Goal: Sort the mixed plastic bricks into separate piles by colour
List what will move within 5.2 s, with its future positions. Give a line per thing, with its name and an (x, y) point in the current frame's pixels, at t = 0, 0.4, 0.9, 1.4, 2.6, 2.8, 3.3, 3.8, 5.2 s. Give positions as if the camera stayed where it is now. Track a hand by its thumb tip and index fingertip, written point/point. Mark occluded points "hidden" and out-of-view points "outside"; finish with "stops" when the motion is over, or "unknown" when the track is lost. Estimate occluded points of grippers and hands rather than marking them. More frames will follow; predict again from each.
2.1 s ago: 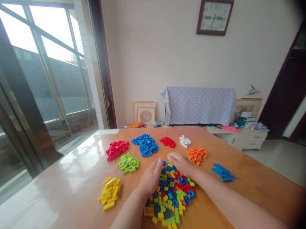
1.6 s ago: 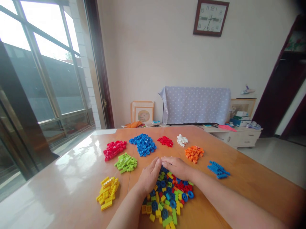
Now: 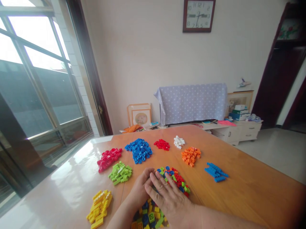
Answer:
round blue plastic piece: hidden hidden hidden (167, 169) (162, 161) (155, 156) (147, 152) hidden hidden
left hand: (156, 177)/(156, 173) (156, 179)/(157, 175) (155, 178)/(157, 173) (154, 181)/(157, 174) (149, 177)/(151, 171) (146, 173)/(149, 168) (144, 171)/(147, 168) (143, 170)/(147, 168) (143, 167)/(148, 168)
right hand: outside/(148, 189) (155, 228)/(147, 188) (168, 176)/(164, 162) (173, 173)/(171, 173) (162, 162)/(163, 159) (156, 155)/(157, 155) (146, 149)/(147, 148) (152, 152)/(152, 151) (172, 178)/(170, 178)

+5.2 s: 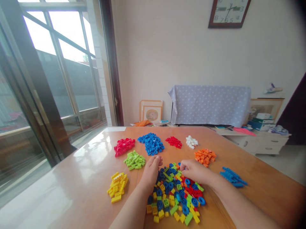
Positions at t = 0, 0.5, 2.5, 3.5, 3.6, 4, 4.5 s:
left hand: (159, 157)/(162, 159) (157, 157)/(162, 158) (141, 159)/(143, 157) (164, 168)/(168, 163) (166, 170)/(171, 165) stops
right hand: (185, 173)/(183, 173) (182, 172)/(182, 174) (176, 165)/(176, 169) (182, 163)/(183, 166) (185, 163)/(185, 165) (192, 165)/(189, 166) (191, 175)/(190, 174)

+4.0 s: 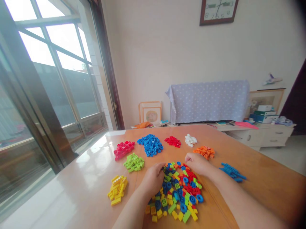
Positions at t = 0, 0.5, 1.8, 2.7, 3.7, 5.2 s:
left hand: (162, 173)/(169, 165) (162, 171)/(167, 165) (153, 168)/(157, 164) (156, 168)/(159, 164) (159, 168)/(163, 164) (160, 168)/(164, 165)
right hand: (190, 164)/(188, 164) (188, 173)/(188, 173) (157, 147)/(157, 148) (175, 156)/(175, 155) (184, 171)/(181, 167) (188, 170)/(185, 168)

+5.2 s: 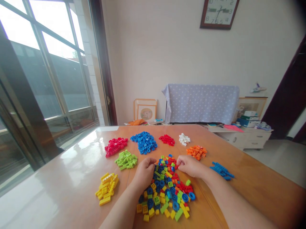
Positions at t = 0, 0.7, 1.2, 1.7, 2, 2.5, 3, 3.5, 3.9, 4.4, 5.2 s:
small red plastic piece: hidden hidden hidden hidden hidden (167, 165) (162, 164) (161, 162) (161, 163) stops
left hand: (154, 166)/(157, 163) (156, 165)/(158, 163) (157, 165)/(158, 164) (157, 165)/(159, 164) (158, 165)/(160, 164) (161, 168)/(164, 166) (161, 167)/(163, 166) (162, 165)/(160, 164) (162, 164)/(160, 163) (164, 165)/(161, 166) (164, 165)/(162, 166)
right hand: (181, 168)/(178, 166) (178, 171)/(177, 168) (176, 172)/(175, 170) (178, 166)/(179, 166) (177, 170)/(175, 170) (170, 166)/(170, 167) (164, 161)/(165, 165) (165, 163)/(163, 161) (163, 162)/(164, 163) (164, 163)/(164, 164) (164, 164)/(165, 162)

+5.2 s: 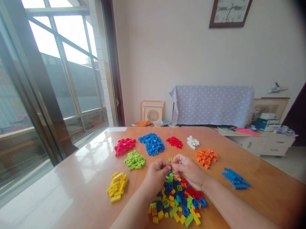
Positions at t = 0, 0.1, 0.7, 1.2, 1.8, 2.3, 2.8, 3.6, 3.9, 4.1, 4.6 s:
left hand: (173, 167)/(171, 168) (174, 167)/(172, 168) (170, 162)/(168, 164) (169, 162)/(168, 163) (170, 163)/(169, 165) (169, 162)/(168, 166) (167, 161)/(167, 165) (169, 160)/(167, 166) (169, 159)/(167, 165) (169, 159)/(167, 164) (166, 158)/(167, 166)
right hand: (174, 166)/(175, 164) (174, 166)/(175, 164) (171, 165)/(171, 165) (171, 166)/(170, 165) (172, 167)/(172, 167) (171, 165)/(172, 166) (174, 161)/(174, 162) (172, 160)/(171, 164) stops

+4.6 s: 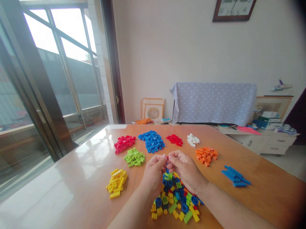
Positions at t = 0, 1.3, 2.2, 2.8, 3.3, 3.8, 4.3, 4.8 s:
small blue plastic piece: hidden hidden hidden hidden hidden hidden (180, 168) (186, 167)
left hand: (165, 155)/(166, 164) (160, 153)/(167, 158) (158, 154)/(160, 158) (158, 154)/(161, 158) (158, 154)/(161, 159) (161, 155)/(163, 160) (169, 161)/(168, 167) (168, 161)/(167, 165)
right hand: (172, 156)/(170, 158) (171, 156)/(169, 157) (180, 150)/(181, 152) (177, 144)/(178, 144) (179, 141)/(178, 140) (190, 155)/(187, 153) (183, 172)/(181, 169) (189, 171)/(186, 168)

